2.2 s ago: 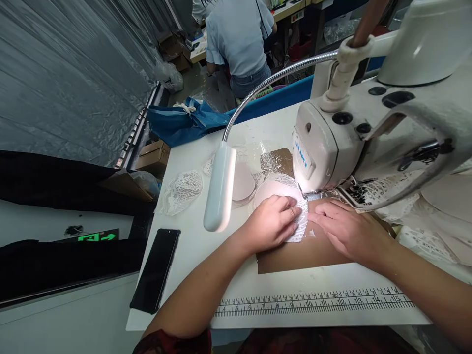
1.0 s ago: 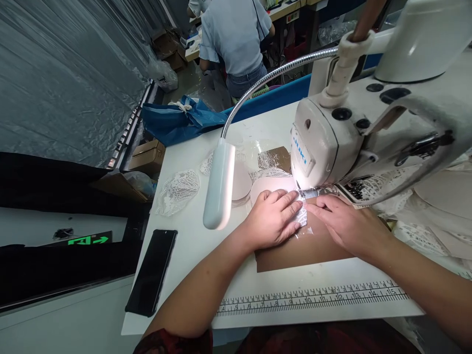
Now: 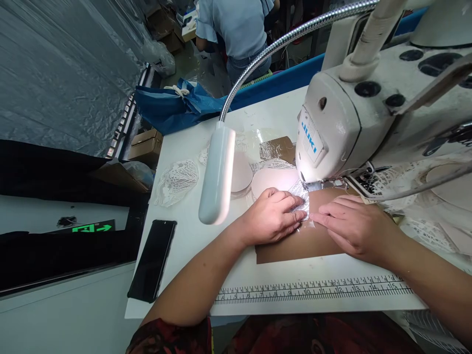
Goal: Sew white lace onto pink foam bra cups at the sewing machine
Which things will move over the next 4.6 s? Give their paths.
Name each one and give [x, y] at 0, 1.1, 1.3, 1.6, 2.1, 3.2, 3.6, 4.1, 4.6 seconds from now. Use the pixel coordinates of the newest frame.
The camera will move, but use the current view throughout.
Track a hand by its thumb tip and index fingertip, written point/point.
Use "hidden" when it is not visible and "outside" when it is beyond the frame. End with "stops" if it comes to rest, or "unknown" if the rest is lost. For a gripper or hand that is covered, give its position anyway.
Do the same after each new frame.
pink foam bra cup with white lace: [279, 187] [278, 183] [277, 180] [275, 177] [270, 171] [276, 194] [279, 198] [281, 204] [289, 219]
left hand: [301, 225]/[307, 215] [301, 210]/[306, 196] [300, 209]/[306, 197] [298, 205]/[305, 194] [298, 201]/[298, 186] [311, 217]/[308, 197] [294, 242]/[311, 216] [289, 194]/[282, 206] [309, 222]/[304, 225]
right hand: [330, 222]/[313, 223] [329, 218]/[312, 218] [332, 211]/[311, 206] [334, 204]/[310, 195] [333, 208]/[310, 199] [327, 211]/[311, 206] [329, 208]/[311, 204] [313, 217]/[312, 197] [318, 213]/[306, 210]

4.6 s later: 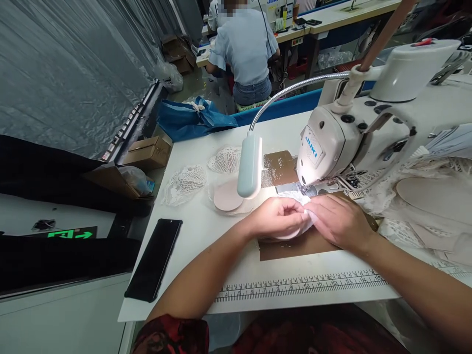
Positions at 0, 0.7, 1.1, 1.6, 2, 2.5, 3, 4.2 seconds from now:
pink foam bra cup with white lace: [291, 216] [283, 202] [284, 200] [280, 193] [274, 182] [271, 182] [257, 195] [293, 245]
black thread snips: hidden hidden hidden hidden hidden hidden [388, 245] [360, 233]
left hand: [309, 217]/[304, 222] [306, 220]/[307, 212] [309, 223]/[307, 204] [295, 215]/[303, 204] [286, 201]/[294, 192] [286, 202]/[290, 189] [278, 202]/[281, 197] [297, 222]/[292, 218]
right hand: [315, 211]/[306, 210] [327, 225]/[321, 227] [324, 225]/[325, 231] [325, 221]/[311, 216] [316, 209]/[305, 200] [330, 205]/[322, 210] [392, 249]/[380, 237] [366, 245]/[342, 221]

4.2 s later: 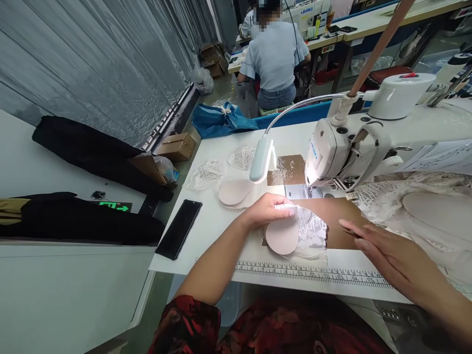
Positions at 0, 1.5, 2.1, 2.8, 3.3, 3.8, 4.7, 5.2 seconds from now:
pink foam bra cup with white lace: [291, 234] [293, 242] [293, 234] [296, 213] [298, 216] [295, 207] [290, 201] [288, 197]
black thread snips: [354, 233] [309, 212] [321, 212] [324, 218] [320, 218] [320, 221] [317, 215] [320, 213]
left hand: [297, 214]/[294, 212] [307, 224]/[297, 229] [299, 210]/[295, 216] [294, 195]/[299, 192] [300, 213]/[308, 204] [292, 207]/[307, 200] [304, 210]/[307, 197] [300, 208]/[300, 190]
right hand: [358, 244]/[339, 220] [306, 211]/[305, 214] [310, 215]/[313, 225] [327, 217]/[313, 210] [326, 216]/[313, 206] [330, 218]/[312, 207] [326, 212]/[311, 200] [328, 214]/[311, 201]

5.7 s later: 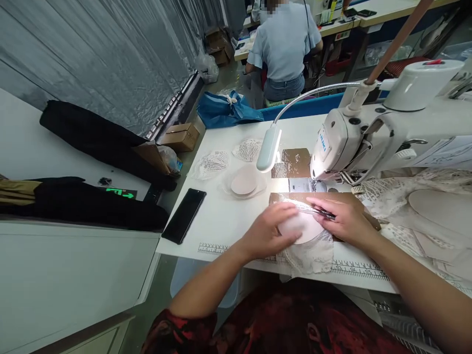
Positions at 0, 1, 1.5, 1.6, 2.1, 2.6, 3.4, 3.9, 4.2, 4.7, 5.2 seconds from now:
pink foam bra cup with white lace: [303, 231] [306, 233] [306, 233] [306, 234] [339, 247] [336, 240] stops
pink foam bra cup with white lace: [245, 181] [245, 181] [245, 181] [245, 181] [273, 204] [283, 217] [286, 225] [286, 228] [287, 228] [290, 225] [292, 219]
black thread snips: [322, 211] [322, 213] [322, 207] [329, 202] [336, 234] [314, 201] [316, 201] [318, 205] [316, 205] [319, 206] [325, 202]
left hand: [302, 236]/[303, 212] [311, 213]/[309, 215] [314, 216]/[311, 221] [309, 219]/[302, 218] [276, 187]/[274, 189] [285, 199]/[287, 196] [305, 211]/[298, 211] [303, 210]/[300, 213] [304, 211]/[297, 216] [284, 210]/[286, 207] [291, 197]/[293, 200]
right hand: [316, 214]/[305, 200] [317, 217]/[306, 208] [319, 208]/[312, 207] [325, 207]/[318, 198] [339, 234]/[338, 240] [299, 201]/[304, 209] [302, 203]/[300, 204] [308, 207]/[304, 206] [305, 204]/[304, 208] [309, 205]/[311, 215] [314, 201]/[307, 190]

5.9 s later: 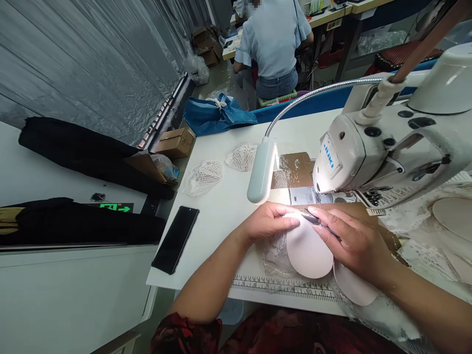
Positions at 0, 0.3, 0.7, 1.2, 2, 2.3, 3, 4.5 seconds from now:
pink foam bra cup with white lace: [308, 249] [309, 248] [312, 247] [306, 249] [302, 246] [302, 247] [304, 254] [299, 257]
left hand: [303, 223]/[312, 218] [302, 222]/[309, 219] [306, 225]/[311, 225] [296, 226]/[303, 221] [307, 221]/[312, 219] [306, 222]/[311, 222] [309, 230]/[313, 230] [307, 232]/[308, 235]
right hand: [319, 227]/[311, 209] [321, 227]/[311, 209] [319, 227]/[307, 210] [316, 225]/[310, 203] [319, 227]/[312, 211] [318, 225]/[313, 209] [313, 228]/[311, 222] [315, 230]/[310, 231]

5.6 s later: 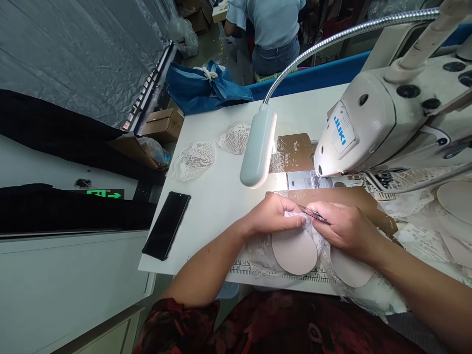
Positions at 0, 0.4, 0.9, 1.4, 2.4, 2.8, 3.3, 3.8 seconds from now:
pink foam bra cup with white lace: [294, 248] [293, 250] [293, 247] [292, 242] [289, 241] [290, 237] [291, 216] [294, 212]
black thread snips: [314, 214] [317, 217] [305, 250] [319, 233] [335, 208] [340, 200] [379, 203] [379, 203]
left hand: [306, 222]/[306, 224] [304, 224]/[306, 225] [304, 223]/[293, 226] [301, 204]/[289, 208] [295, 199]/[295, 198] [280, 201]/[279, 188] [297, 197]/[304, 184] [294, 176]/[298, 170]
right hand: [310, 217]/[315, 224] [309, 220]/[316, 228] [313, 248]/[308, 253] [310, 242]/[295, 231] unknown

